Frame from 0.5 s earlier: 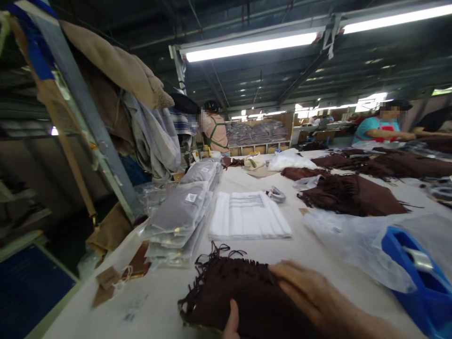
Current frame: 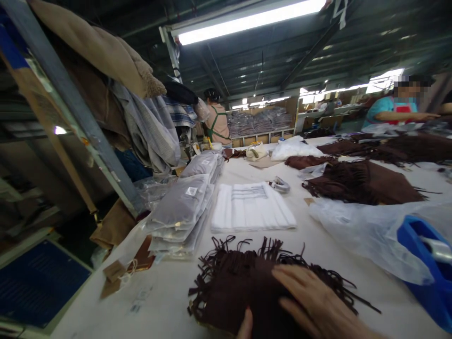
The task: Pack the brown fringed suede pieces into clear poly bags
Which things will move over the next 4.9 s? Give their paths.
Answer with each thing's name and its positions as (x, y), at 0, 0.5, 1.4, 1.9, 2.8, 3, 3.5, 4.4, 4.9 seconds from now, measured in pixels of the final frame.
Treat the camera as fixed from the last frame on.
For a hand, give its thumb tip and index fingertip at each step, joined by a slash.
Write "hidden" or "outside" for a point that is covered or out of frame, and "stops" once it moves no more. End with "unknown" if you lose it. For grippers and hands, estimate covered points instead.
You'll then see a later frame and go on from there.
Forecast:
brown fringed suede piece: (265, 294) (269, 294) (276, 276) (268, 259) (263, 228) (275, 225) (271, 277) (281, 260) (263, 275)
plastic-wrapped strap with tag: hidden hidden (392, 326) (373, 321) outside (247, 323) (204, 322) (210, 314) (210, 283)
right hand: (283, 292)/(269, 271) (329, 329)/(292, 298) (360, 258)/(338, 261) (350, 254)/(327, 254) (277, 223)/(265, 221) (283, 227)/(272, 230) (328, 276)/(325, 283) (348, 258)/(332, 259) (338, 306)/(302, 281)

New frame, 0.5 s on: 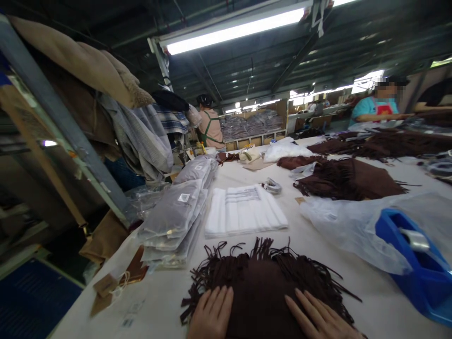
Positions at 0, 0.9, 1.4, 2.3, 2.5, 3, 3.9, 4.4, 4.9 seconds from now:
brown fringed suede piece: (261, 294) (261, 275) (254, 260) (251, 229) (262, 225) (259, 277) (268, 259) (254, 276) (260, 294)
plastic-wrapped strap with tag: hidden (369, 315) (354, 312) outside (239, 325) (195, 328) (201, 319) (202, 288) (202, 265)
left hand: (217, 316)/(236, 298) (204, 270)/(209, 270) (202, 243)/(207, 245) (257, 291)/(240, 239) (226, 262)/(232, 245) (205, 278)/(215, 277) (209, 242)/(215, 245) (210, 293)/(217, 285) (244, 328)/(251, 297)
right hand: (319, 324)/(284, 296) (338, 252)/(319, 256) (330, 248)/(311, 250) (263, 224)/(252, 222) (269, 227)/(260, 230) (312, 272)/(309, 279) (330, 253)/(316, 255) (325, 300)/(291, 278) (311, 317)/(283, 283)

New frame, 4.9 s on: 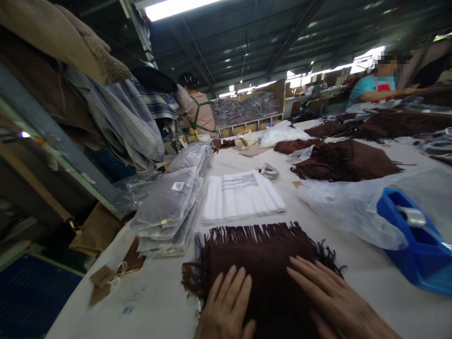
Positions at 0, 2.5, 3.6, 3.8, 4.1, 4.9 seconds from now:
brown fringed suede piece: (260, 278) (251, 268) (258, 274) stops
plastic-wrapped strap with tag: (198, 259) (198, 259) (190, 297) outside outside outside
right hand: (310, 297)/(283, 267) (267, 262)/(263, 246) (280, 274)/(265, 264) stops

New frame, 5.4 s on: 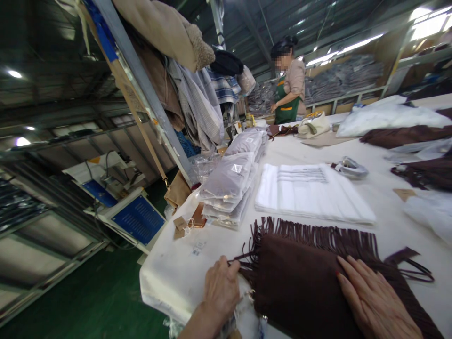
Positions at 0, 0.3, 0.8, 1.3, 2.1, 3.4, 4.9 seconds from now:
brown fringed suede piece: (319, 281) (321, 281) (320, 281) (320, 282) (319, 280) (320, 277) (329, 289)
left hand: (227, 275)/(236, 268) (240, 271)/(251, 268) (237, 254)/(244, 254) (240, 241)/(247, 239) (227, 256)/(234, 255) (240, 240)/(259, 237) (262, 252)/(260, 243)
right hand: (360, 299)/(334, 277) (359, 299)/(334, 277) (360, 297)/(335, 275) (360, 297)/(335, 276) (360, 299)/(335, 278) (362, 300)/(337, 278) outside/(451, 307)

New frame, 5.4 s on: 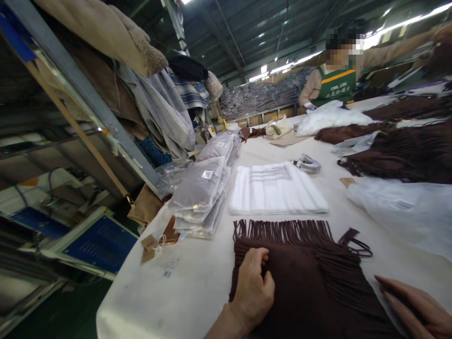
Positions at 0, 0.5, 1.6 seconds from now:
brown fringed suede piece: (297, 284) (292, 278) (290, 229)
left hand: (263, 275)/(269, 256) (236, 242)/(232, 242) (273, 221)/(286, 234)

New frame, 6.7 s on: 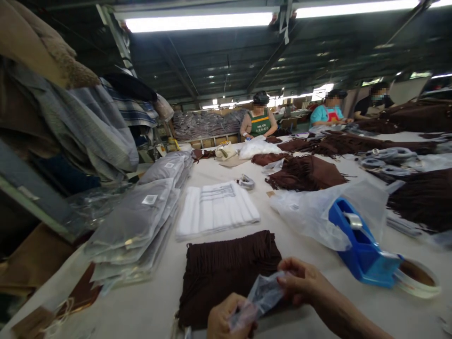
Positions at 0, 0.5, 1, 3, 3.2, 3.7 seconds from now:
small clear plastic sheet: (260, 298) (248, 308) (235, 266) (231, 261) stops
plastic-wrapped strap with tag: hidden hidden hidden hidden outside (229, 250)
right hand: (277, 276)/(279, 272) (266, 279)/(275, 288) (253, 249)/(257, 255) (227, 275)/(219, 264) (228, 274)/(220, 261) (238, 263)/(228, 255)

